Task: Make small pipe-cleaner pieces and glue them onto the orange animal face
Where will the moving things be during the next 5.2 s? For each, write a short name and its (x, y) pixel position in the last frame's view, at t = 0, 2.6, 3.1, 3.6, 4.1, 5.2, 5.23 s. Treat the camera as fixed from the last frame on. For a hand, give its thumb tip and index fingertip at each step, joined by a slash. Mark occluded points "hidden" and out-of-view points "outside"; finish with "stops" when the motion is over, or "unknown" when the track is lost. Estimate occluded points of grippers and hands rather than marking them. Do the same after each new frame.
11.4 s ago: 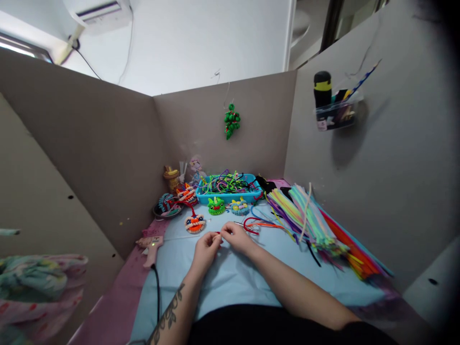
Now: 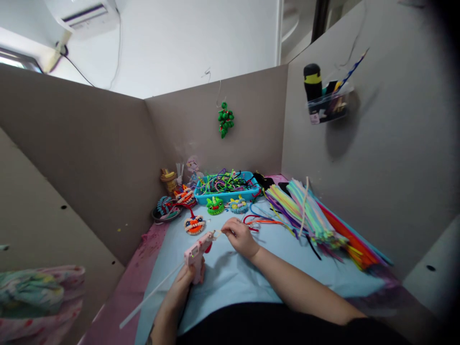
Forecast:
red teardrop pipe-cleaner piece: hidden hidden (206, 248) (207, 246) (211, 235) (211, 227) (211, 227)
small white pipe-cleaner loop: (219, 233) (216, 205) (237, 233) (219, 216) (222, 219) (217, 226) (217, 226)
right hand: (225, 230)/(222, 233) (220, 209)/(220, 213) (240, 230)/(243, 234) (226, 213)/(228, 218) (229, 216)/(230, 220) (220, 225)/(220, 224) (221, 225)/(221, 224)

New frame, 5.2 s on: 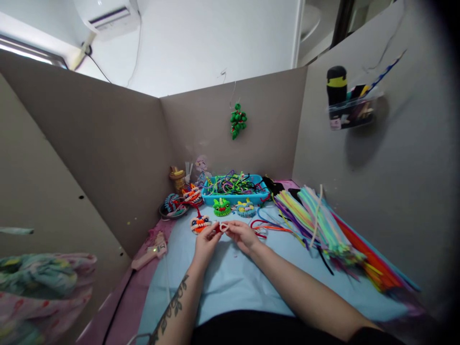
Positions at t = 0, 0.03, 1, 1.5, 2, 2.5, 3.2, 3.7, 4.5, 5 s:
red teardrop pipe-cleaner piece: (218, 228) (218, 228) (215, 243) stops
small white pipe-cleaner loop: (224, 227) (223, 227) (224, 232) (216, 243) stops
left hand: (222, 233)/(220, 223) (222, 233)/(221, 223) (216, 250)/(215, 240) (210, 251)/(211, 243) (208, 251)/(212, 248) (207, 251)/(213, 247) (208, 251)/(216, 245) (206, 252)/(215, 242) (207, 251)/(216, 242) (203, 250)/(209, 240)
right hand: (227, 227)/(227, 226) (228, 227)/(227, 226) (228, 230)/(229, 232) (222, 236)/(220, 238) (222, 237)/(220, 239) stops

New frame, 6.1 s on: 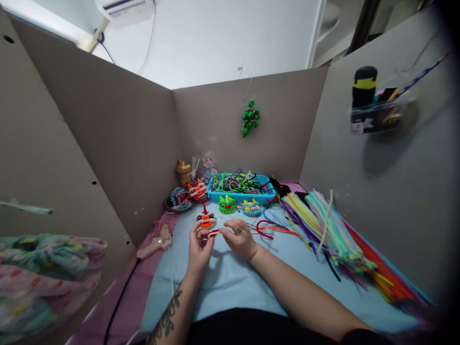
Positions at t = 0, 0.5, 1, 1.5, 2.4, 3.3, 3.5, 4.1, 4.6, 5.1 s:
red teardrop pipe-cleaner piece: (213, 233) (217, 234) (219, 231) (218, 233) (271, 192) (218, 234) stops
left hand: (213, 235)/(202, 223) (217, 239)/(205, 223) (217, 237)/(217, 233) (216, 236)/(217, 237) (207, 233)/(208, 233) (222, 243)/(212, 225) (220, 239)/(211, 225) stops
right hand: (225, 234)/(218, 231) (220, 236)/(219, 234) (221, 230)/(222, 231) (219, 235)/(218, 231) (260, 194)/(259, 192) (219, 236)/(218, 235) stops

